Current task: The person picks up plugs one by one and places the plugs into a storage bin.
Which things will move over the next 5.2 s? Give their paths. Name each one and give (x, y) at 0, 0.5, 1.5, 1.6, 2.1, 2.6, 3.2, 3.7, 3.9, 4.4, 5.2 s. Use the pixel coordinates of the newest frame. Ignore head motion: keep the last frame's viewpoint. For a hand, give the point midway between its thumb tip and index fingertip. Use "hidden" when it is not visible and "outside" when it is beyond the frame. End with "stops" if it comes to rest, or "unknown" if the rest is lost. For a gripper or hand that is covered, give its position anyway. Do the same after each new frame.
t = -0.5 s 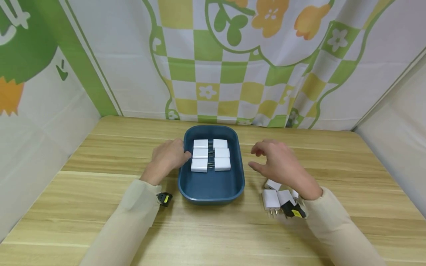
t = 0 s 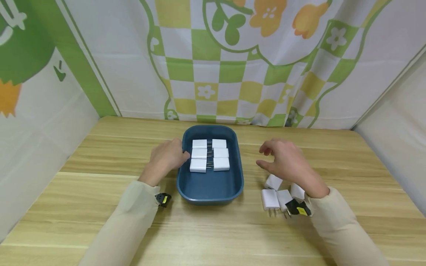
white plug adapter: (274, 182) (274, 182) (272, 180) (271, 180) (268, 178) (266, 176) (265, 167) (257, 159) (248, 160) (223, 161) (203, 170)
right hand: (253, 158) (260, 165) (265, 182) (264, 181) (259, 179) (258, 178) (255, 168) (248, 160) (240, 161) (214, 162) (196, 171)

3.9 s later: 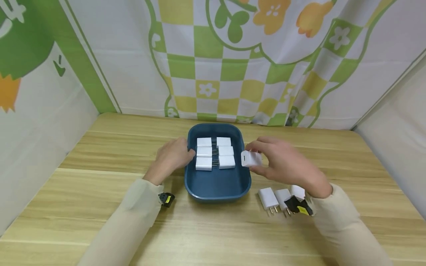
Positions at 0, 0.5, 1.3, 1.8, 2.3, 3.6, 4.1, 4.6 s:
white plug adapter: (252, 159) (226, 160) (205, 168) (203, 171) (202, 172) (203, 173) (204, 176) (205, 178)
right hand: (241, 160) (216, 161) (198, 169) (196, 171) (196, 174) (199, 174) stops

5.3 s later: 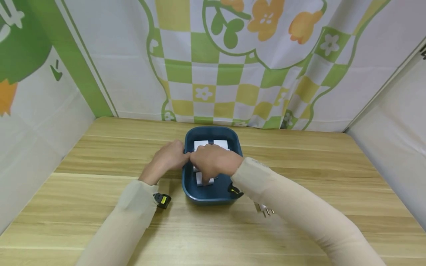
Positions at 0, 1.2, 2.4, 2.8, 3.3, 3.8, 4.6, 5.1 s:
white plug adapter: hidden (265, 198) (265, 198) (261, 193) (260, 187) (264, 170) (248, 167) (234, 173)
right hand: (196, 176) (237, 175) (252, 195) (249, 192) (253, 186) (257, 171) (239, 167) (224, 172)

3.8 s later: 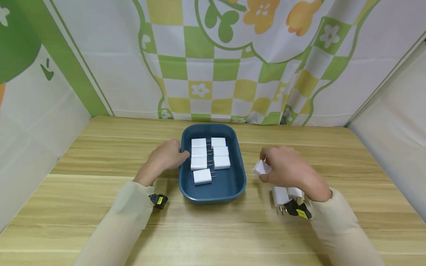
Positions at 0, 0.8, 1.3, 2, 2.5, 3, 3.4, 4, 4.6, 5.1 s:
white plug adapter: (262, 168) (245, 166) (231, 172) (214, 177) (209, 185) (206, 187) (204, 189) (202, 189) (199, 188) (198, 188)
right hand: (255, 169) (236, 166) (221, 171) (204, 177) (201, 184) (199, 187) (196, 188) (194, 190) (190, 189) (189, 188)

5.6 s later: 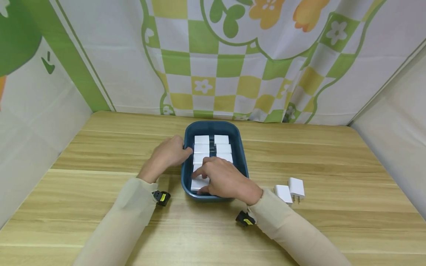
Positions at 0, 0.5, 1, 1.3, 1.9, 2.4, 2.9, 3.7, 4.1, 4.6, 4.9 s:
white plug adapter: (284, 194) (284, 194) (284, 194) (284, 194) (284, 194) (284, 194) (287, 194) (282, 196) (278, 193) (275, 188) (271, 181)
right hand: (190, 185) (199, 180) (206, 178) (218, 176) (240, 175) (254, 178) (269, 189) (271, 194) (267, 194) (261, 189) (254, 183)

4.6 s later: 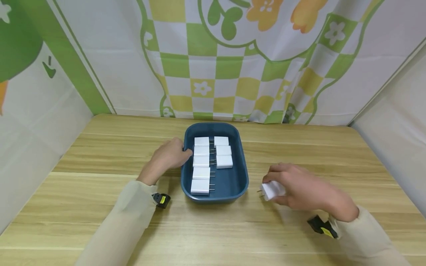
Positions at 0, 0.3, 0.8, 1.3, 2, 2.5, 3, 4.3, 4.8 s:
white plug adapter: (272, 190) (267, 183) (244, 169) (228, 166) (227, 171) stops
right hand: (261, 190) (254, 184) (235, 171) (219, 167) (218, 171) stops

